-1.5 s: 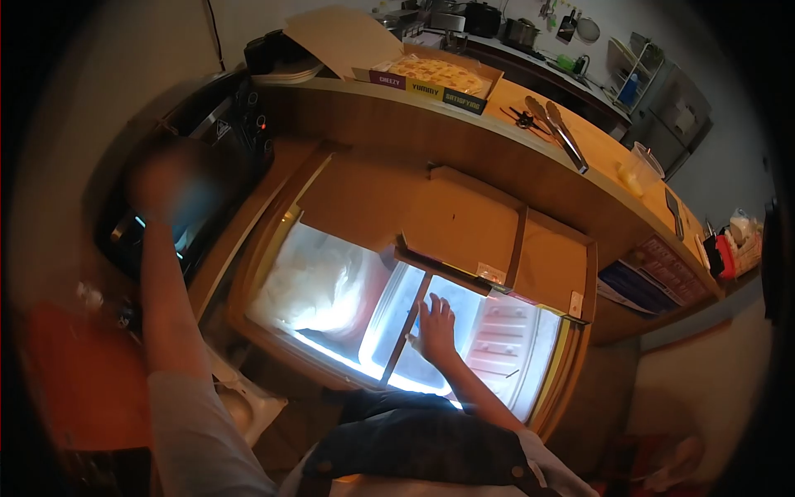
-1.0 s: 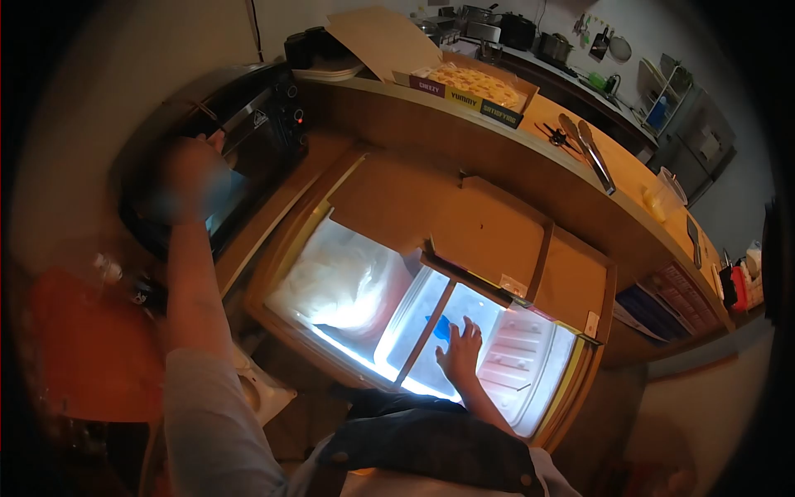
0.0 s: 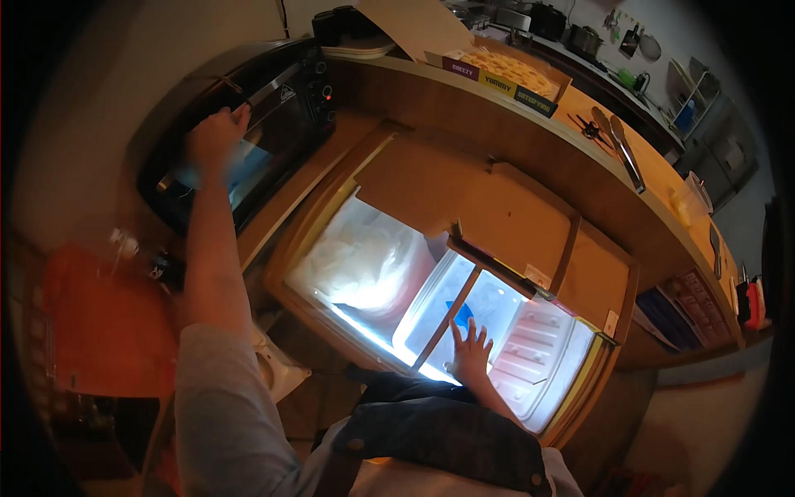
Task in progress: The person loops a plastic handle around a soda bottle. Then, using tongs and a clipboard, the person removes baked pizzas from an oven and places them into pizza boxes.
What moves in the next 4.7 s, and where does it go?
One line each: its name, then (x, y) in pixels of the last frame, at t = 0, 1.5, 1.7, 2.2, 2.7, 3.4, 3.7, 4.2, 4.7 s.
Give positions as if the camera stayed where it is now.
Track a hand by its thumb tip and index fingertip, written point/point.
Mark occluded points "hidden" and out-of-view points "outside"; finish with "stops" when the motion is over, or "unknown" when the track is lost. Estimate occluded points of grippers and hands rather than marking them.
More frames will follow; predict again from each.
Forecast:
left hand: (246, 108)/(228, 122) (245, 103)/(225, 118) (245, 102)/(225, 118) (244, 102)/(224, 116) (246, 104)/(226, 120) (463, 377)/(475, 363) (486, 365)/(494, 344) (486, 369)/(493, 345) (543, 359)/(536, 324)
right hand: (452, 360)/(456, 322) (463, 351)/(470, 325) (464, 370)/(469, 350) (462, 366)/(467, 347) (461, 362)/(465, 338) (485, 372)/(494, 354) (494, 369)/(509, 348) (489, 365)/(519, 343) (539, 301)/(533, 276)

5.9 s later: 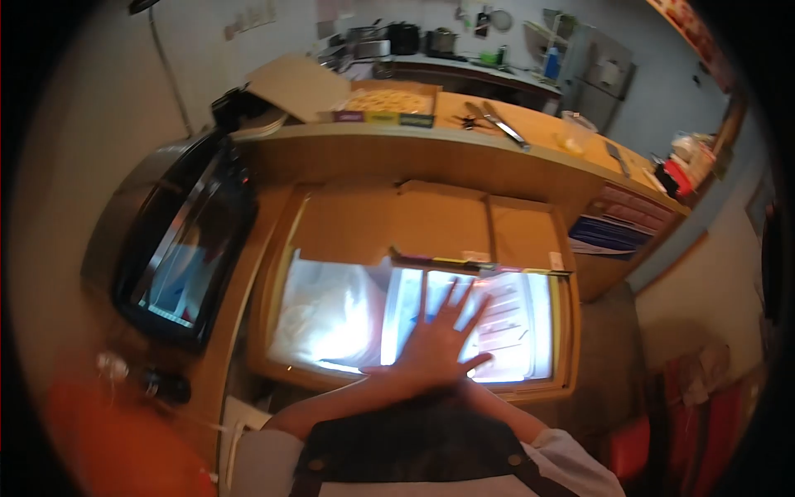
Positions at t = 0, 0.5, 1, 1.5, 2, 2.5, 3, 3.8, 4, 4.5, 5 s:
left hand: (490, 353)/(485, 298) (498, 407)/(527, 373) (524, 398)/(550, 368) (533, 382)/(552, 345) (436, 223)/(433, 223) (434, 218)/(431, 216) (432, 224)/(429, 223) (436, 353)/(431, 348) (435, 245)/(434, 244) (433, 228)/(430, 225) (472, 292)/(469, 296)
right hand: (459, 316)/(410, 313) (550, 299)/(496, 300) (498, 328)/(503, 313) (535, 300)/(491, 308) (527, 287)/(498, 289) (500, 274)/(482, 274) (504, 283)/(487, 285) (523, 335)/(531, 329) (522, 337)/(529, 331) (508, 337)/(509, 329) (504, 342)/(505, 338)

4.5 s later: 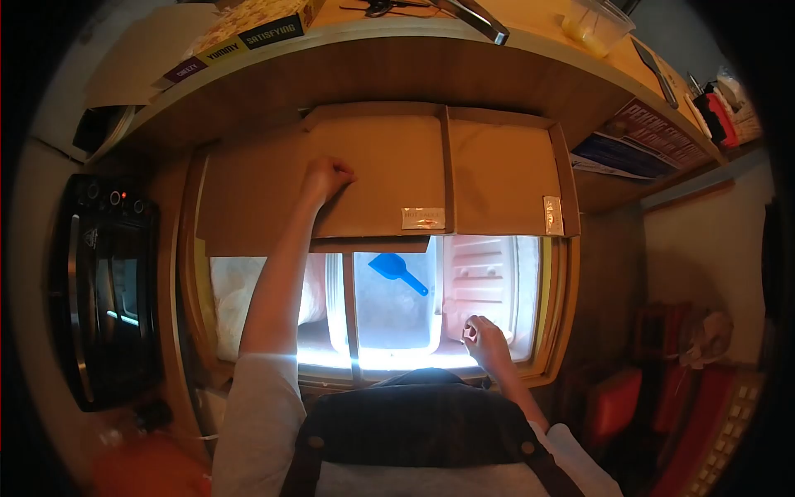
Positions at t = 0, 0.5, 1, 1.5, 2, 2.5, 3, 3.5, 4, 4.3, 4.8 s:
left hand: (353, 179)/(349, 173) (380, 336)/(382, 331) (368, 369)/(371, 339) (377, 458)/(384, 411) (271, 420)/(307, 384) (255, 480)/(216, 462) (200, 484)/(143, 438) outside outside outside unknown
right hand: (467, 340)/(470, 329) (453, 365)/(457, 354) (378, 413)/(369, 387) (381, 378)/(366, 356) (286, 413)/(272, 411) (242, 477)/(237, 468) (261, 387)/(255, 385) outside outside outside outside

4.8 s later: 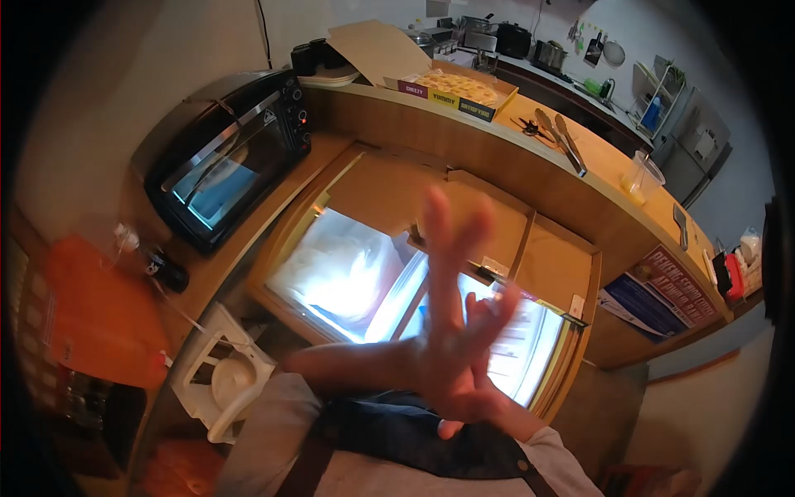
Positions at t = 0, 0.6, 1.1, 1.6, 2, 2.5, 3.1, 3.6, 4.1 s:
left hand: (489, 407)/(494, 265) (387, 288)/(375, 241) (367, 335)/(372, 313) (348, 297)/(339, 293) (434, 339)/(444, 292) (480, 303)/(477, 256) (415, 403)/(441, 365) (263, 226)/(298, 178) (359, 297)/(350, 306)
right hand: (441, 429)/(464, 340) (419, 322)/(453, 264) (321, 282)/(279, 285) (371, 264)/(333, 259) (459, 276)/(436, 246) (451, 303)/(460, 265) (392, 366)/(370, 294) (260, 347)/(284, 258) (314, 302)/(325, 312)

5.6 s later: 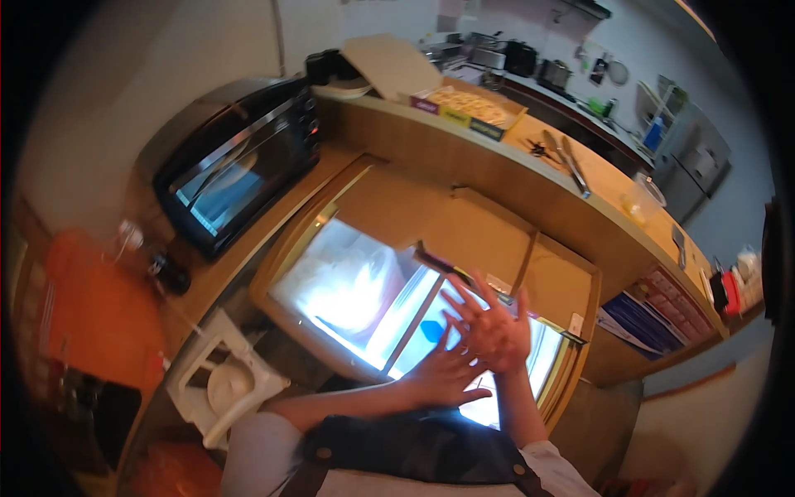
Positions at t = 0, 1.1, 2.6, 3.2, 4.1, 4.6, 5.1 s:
left hand: (489, 387)/(503, 342) (464, 327)/(472, 284) (333, 152)/(337, 154) (393, 255)/(395, 247) (483, 308)/(481, 286) (485, 320)/(486, 302) (478, 299)/(481, 291)
right hand: (518, 294)/(456, 284) (453, 310)/(408, 298) (486, 286)/(473, 278) (399, 291)/(399, 275) (488, 314)/(470, 306) (488, 304)/(466, 299) (484, 309)/(461, 306)

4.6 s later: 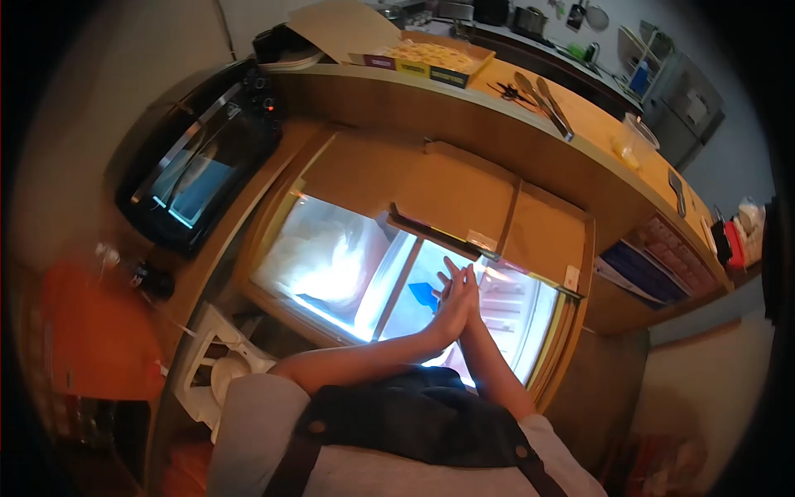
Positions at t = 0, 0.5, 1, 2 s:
left hand: (462, 285)/(464, 264) (455, 261)/(459, 251) (410, 239)/(417, 214) (484, 290)/(481, 263)
right hand: (467, 266)/(444, 262) (462, 272)/(439, 270) (519, 281)/(525, 268) (480, 271)/(471, 258)

